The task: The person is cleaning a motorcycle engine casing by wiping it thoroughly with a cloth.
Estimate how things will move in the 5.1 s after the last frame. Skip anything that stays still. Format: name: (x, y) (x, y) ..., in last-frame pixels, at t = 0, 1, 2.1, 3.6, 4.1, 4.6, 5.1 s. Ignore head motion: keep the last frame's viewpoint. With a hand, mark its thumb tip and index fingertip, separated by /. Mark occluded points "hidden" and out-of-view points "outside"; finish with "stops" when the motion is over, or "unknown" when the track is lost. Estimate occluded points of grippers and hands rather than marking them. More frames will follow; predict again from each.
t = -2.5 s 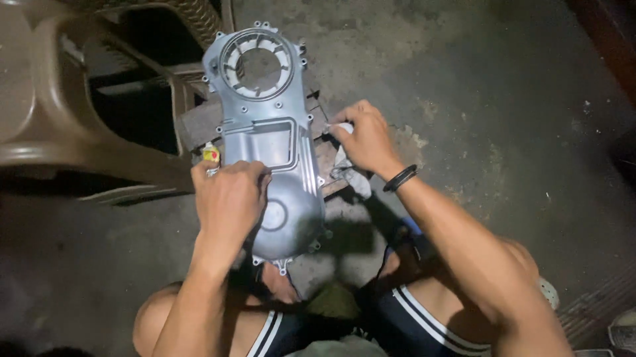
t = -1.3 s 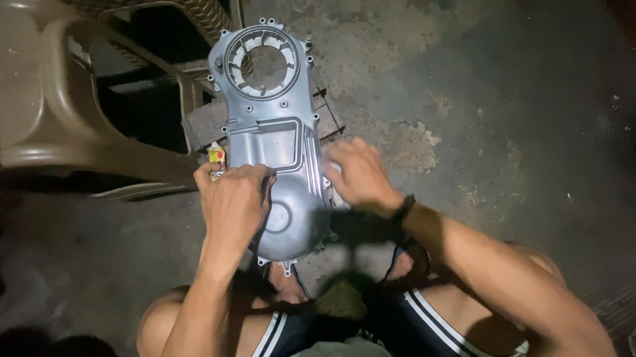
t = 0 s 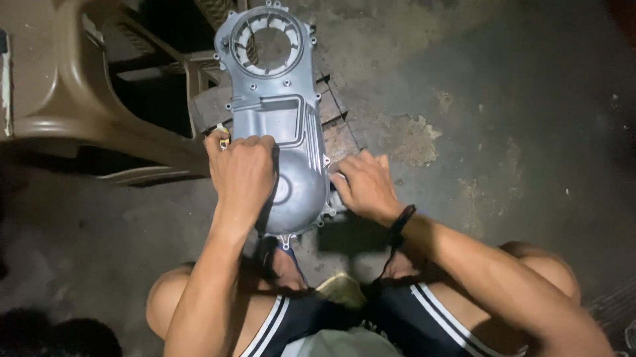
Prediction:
stained white cloth: (337, 194) (346, 180) (338, 174) (336, 176) (337, 180) (332, 175) (334, 182)
right hand: (331, 177)/(340, 177) (329, 148)/(332, 156) (325, 135)/(332, 135) (318, 143)/(324, 140) (322, 149)/(331, 151) (322, 162)/(329, 166) (321, 158)/(333, 160)

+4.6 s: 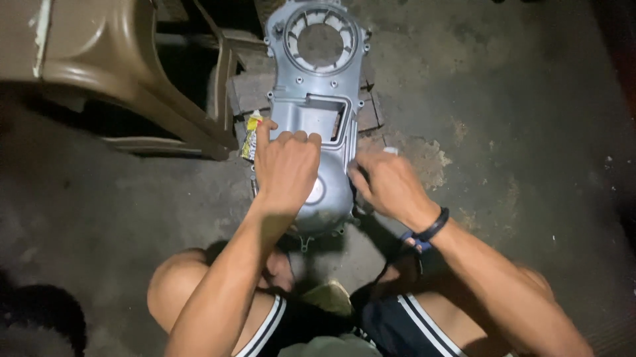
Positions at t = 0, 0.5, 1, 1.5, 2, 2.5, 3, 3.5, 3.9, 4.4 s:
silver motorcycle engine casing: (314, 120) (316, 121) (314, 118) (315, 119) (312, 121) (317, 133) (313, 138) (313, 138) (313, 138) (321, 115)
stained white cloth: (362, 186) (362, 193) (362, 191) (366, 185) (369, 177) (378, 175) (397, 177) (387, 168) (378, 179) (371, 176)
left hand: (306, 145)/(308, 152) (305, 146)/(308, 153) (305, 148)/(308, 152) (307, 149)/(311, 152) (304, 151)/(308, 156) (308, 154)/(310, 156) (410, 250)/(416, 229) (468, 302)/(516, 278) (310, 166)/(311, 159) (332, 189)/(317, 141)
right hand: (355, 171)/(360, 177) (354, 167)/(364, 171) (351, 166)/(361, 170) (356, 138)/(361, 143) (360, 118)/(366, 117) (377, 105)/(383, 105) (427, 126)/(427, 119) (414, 115)/(415, 108) (387, 140)/(389, 128) (357, 164)/(371, 159)

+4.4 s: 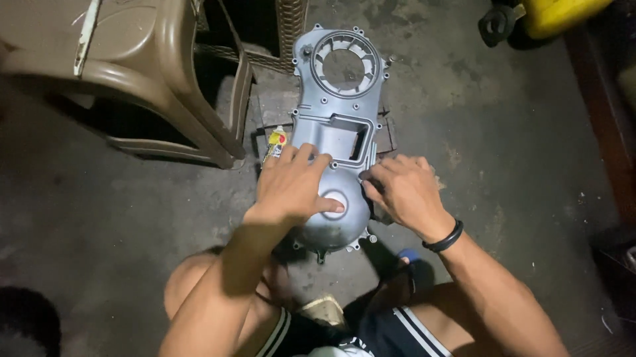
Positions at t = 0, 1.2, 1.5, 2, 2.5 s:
stained white cloth: (376, 198) (357, 198) (359, 204) (345, 175) (325, 170)
left hand: (337, 208)/(325, 161) (330, 204)/(321, 161) (328, 204)/(323, 162) (328, 202)/(323, 156) (335, 203)/(318, 138)
right hand: (363, 186)/(376, 183) (347, 187)/(348, 185) (352, 192)/(352, 191) (346, 174)/(343, 174) (332, 181)/(330, 171)

